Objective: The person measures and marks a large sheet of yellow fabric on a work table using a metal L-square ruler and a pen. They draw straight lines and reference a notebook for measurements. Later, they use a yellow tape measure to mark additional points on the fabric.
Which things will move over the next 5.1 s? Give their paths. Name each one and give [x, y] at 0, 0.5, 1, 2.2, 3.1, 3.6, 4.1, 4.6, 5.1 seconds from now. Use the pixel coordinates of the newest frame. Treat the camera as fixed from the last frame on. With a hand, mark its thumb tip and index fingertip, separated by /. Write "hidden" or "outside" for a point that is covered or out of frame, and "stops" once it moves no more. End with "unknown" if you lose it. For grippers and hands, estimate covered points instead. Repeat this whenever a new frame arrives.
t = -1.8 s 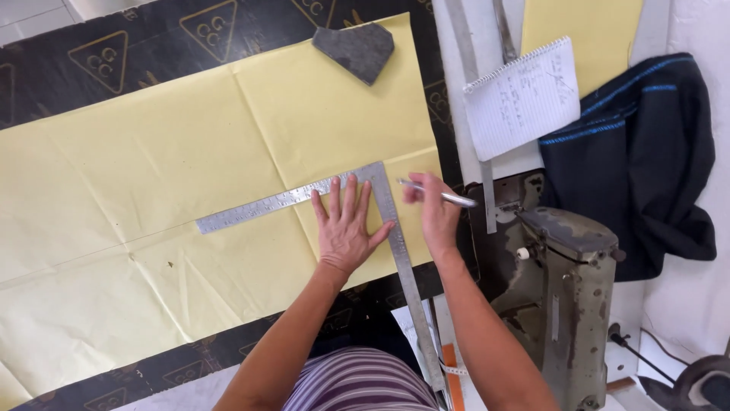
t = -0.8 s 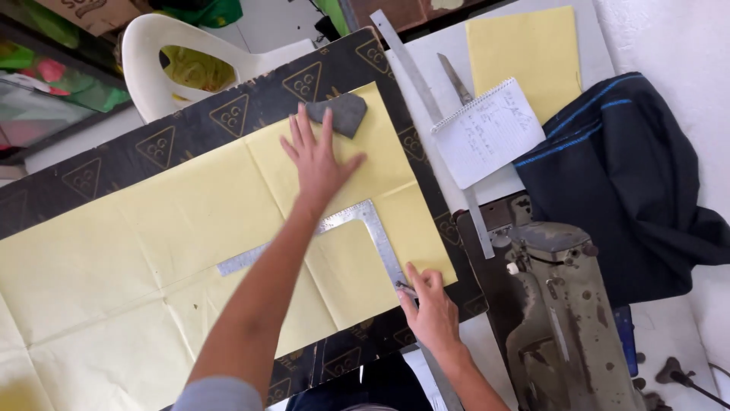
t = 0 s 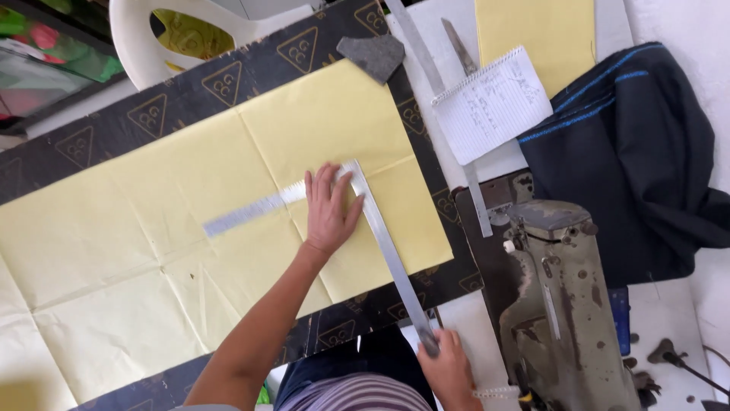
metal L-square ruler: [370, 208] [350, 155] [347, 153] [344, 142] [280, 172] [261, 221] stops
silver pen: [430, 341] [420, 328] [420, 326] [357, 106] [470, 181] [432, 249] [404, 249] [299, 269] [326, 213]
white spiral notebook: [493, 105] [493, 105] [493, 105] [493, 105] [493, 105] [498, 110] [245, 164] [197, 171] [215, 173]
left hand: [360, 195]/[351, 176] [371, 202]/[358, 162] [372, 207]/[354, 155] [377, 203]/[355, 153] [318, 196]/[298, 179] [455, 110]/[445, 79] [240, 209]/[230, 200] [202, 203]/[193, 197] [217, 205]/[205, 200]
right hand: [420, 348]/[431, 338] [411, 331]/[422, 314] [408, 327]/[417, 308] [336, 104]/[332, 94] [466, 164]/[487, 161] [419, 234]/[421, 225] [384, 222]/[373, 214] [273, 238]/[267, 227] [301, 196]/[299, 193]

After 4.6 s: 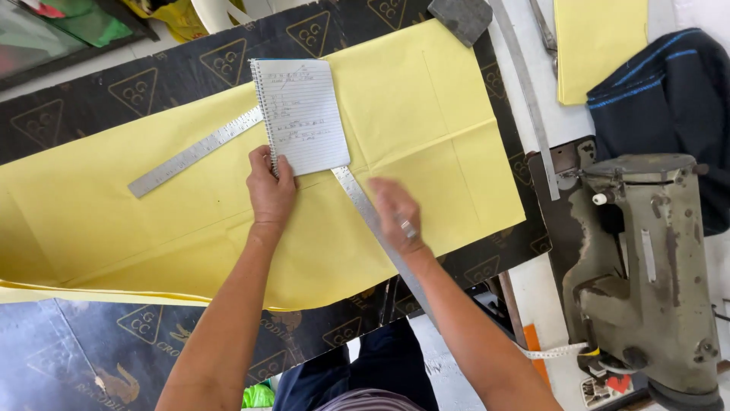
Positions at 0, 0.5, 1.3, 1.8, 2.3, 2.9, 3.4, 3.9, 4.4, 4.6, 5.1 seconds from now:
silver pen: [405, 224] [421, 171] [417, 173] [417, 173] [422, 172] [428, 173] [430, 170] [431, 171] [436, 169] stops
right hand: [378, 192]/[369, 181] [394, 154]/[392, 151] [393, 156]/[389, 156] [396, 155]/[391, 155] [398, 155]/[393, 156] [405, 152]/[398, 152] [407, 150]/[402, 150] [411, 151]/[405, 151] [411, 150]/[405, 150] [416, 150]/[410, 149] [417, 149]/[412, 149]

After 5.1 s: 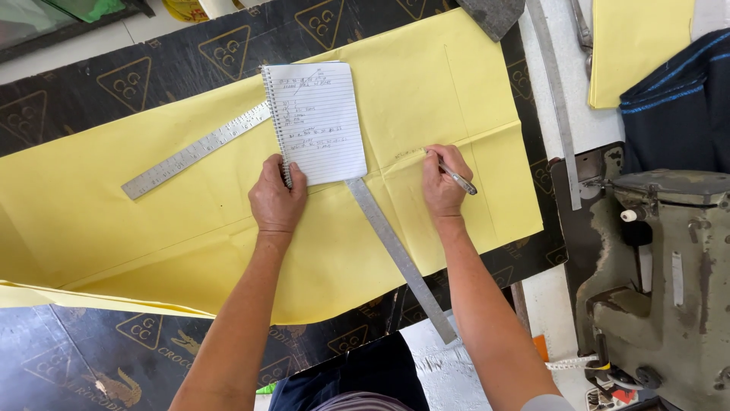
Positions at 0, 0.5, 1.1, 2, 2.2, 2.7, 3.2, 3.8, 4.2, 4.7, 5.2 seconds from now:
silver pen: [453, 174] [454, 174] [462, 172] [463, 171] [468, 171] [470, 172] [472, 171] [484, 173] [458, 190] [452, 184] [451, 184]
right hand: [432, 150]/[426, 150] [434, 150]/[427, 150] [437, 147]/[431, 147] [441, 147]/[436, 148] [443, 147]/[436, 147] [448, 147]/[442, 146] [453, 147]/[445, 145] [461, 144]/[458, 138] [427, 170]/[426, 168] [428, 164]/[424, 164] [430, 164]/[428, 164]

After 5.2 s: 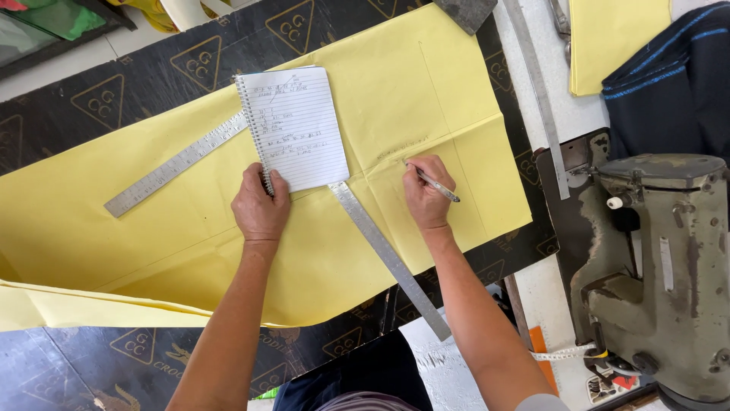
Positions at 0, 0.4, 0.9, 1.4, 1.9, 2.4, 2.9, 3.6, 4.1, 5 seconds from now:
silver pen: [432, 183] [442, 179] [442, 179] [441, 180] [442, 182] [446, 178] [338, 162] hidden hidden hidden
white spiral notebook: [293, 130] [292, 130] [291, 129] [291, 129] [291, 130] [292, 130] [294, 129] [417, 219] outside [692, 378]
left hand: [272, 173]/[260, 168] [270, 173]/[259, 168] [270, 173]/[258, 168] [269, 174]/[257, 168] [270, 175]/[258, 169] [272, 174]/[259, 168] [274, 175]/[262, 167] [382, 263]/[375, 248] [396, 271]/[397, 259] [350, 323]/[354, 307]
right hand: [410, 164]/[408, 164] [415, 160]/[411, 161] [419, 160]/[416, 160] [420, 159]/[416, 159] [422, 159]/[418, 159] [420, 159]/[416, 156] [324, 137]/[320, 141] [431, 258]/[429, 255] outside [679, 400]/outside

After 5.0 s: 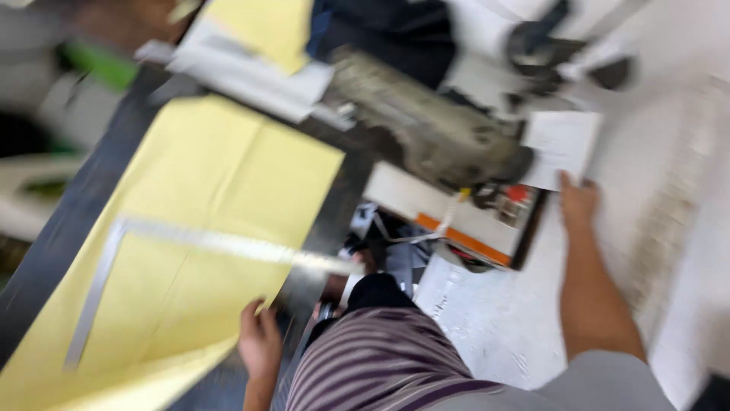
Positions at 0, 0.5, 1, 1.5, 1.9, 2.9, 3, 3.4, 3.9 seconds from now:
metal L-square ruler: [182, 234] [192, 225] [188, 219] [221, 81] [258, 86] [252, 76] stops
silver pen: hidden [371, 253] [338, 260] [358, 196] hidden hidden hidden [305, 345] [346, 195]
yellow and white tape measure: [445, 225] [445, 225] [445, 225] [445, 225] [434, 217] [406, 196] [339, 279] [297, 374] [274, 315]
left hand: [264, 311]/[262, 300] [220, 368]/[209, 373] outside [206, 386]/[181, 399] [245, 329]/[221, 335] [291, 324]/[292, 312] [292, 308]/[314, 310] [224, 376]/[250, 356] outside
right hand: [563, 171]/[585, 181] [371, 260]/[372, 248] [344, 271]/[341, 246] [366, 187]/[354, 173] [350, 135]/[353, 125] [382, 227]/[377, 232] [312, 314]/[318, 321] [304, 352]/[328, 348] [344, 221]/[341, 221]

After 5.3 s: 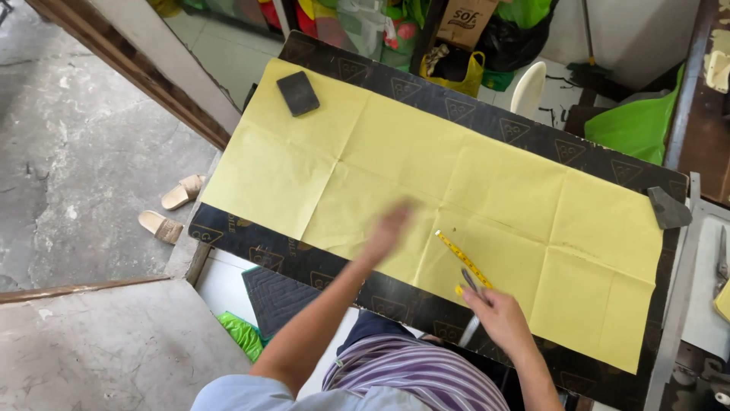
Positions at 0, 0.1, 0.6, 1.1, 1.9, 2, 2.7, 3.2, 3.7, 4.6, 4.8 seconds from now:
silver pen: [472, 283] [483, 264] hidden hidden [578, 252] [561, 249] [631, 258] [632, 254] [647, 253] [609, 259] [606, 260]
yellow and white tape measure: [468, 265] [462, 256] [373, 209] [365, 234] [509, 208] [518, 207] [538, 203] [560, 204] [575, 203] [577, 204] [566, 201]
left hand: [395, 220]/[405, 213] [465, 257]/[469, 257] [243, 130]/[243, 133] [512, 256]/[516, 252] [530, 241]/[525, 239] [539, 240]/[534, 238] [566, 234]/[555, 232] [569, 233]/[559, 231] [572, 232]/[562, 231] [573, 233]/[561, 231] [567, 231]/[555, 228]
right hand: [467, 293]/[464, 298] [470, 276]/[466, 281] unknown

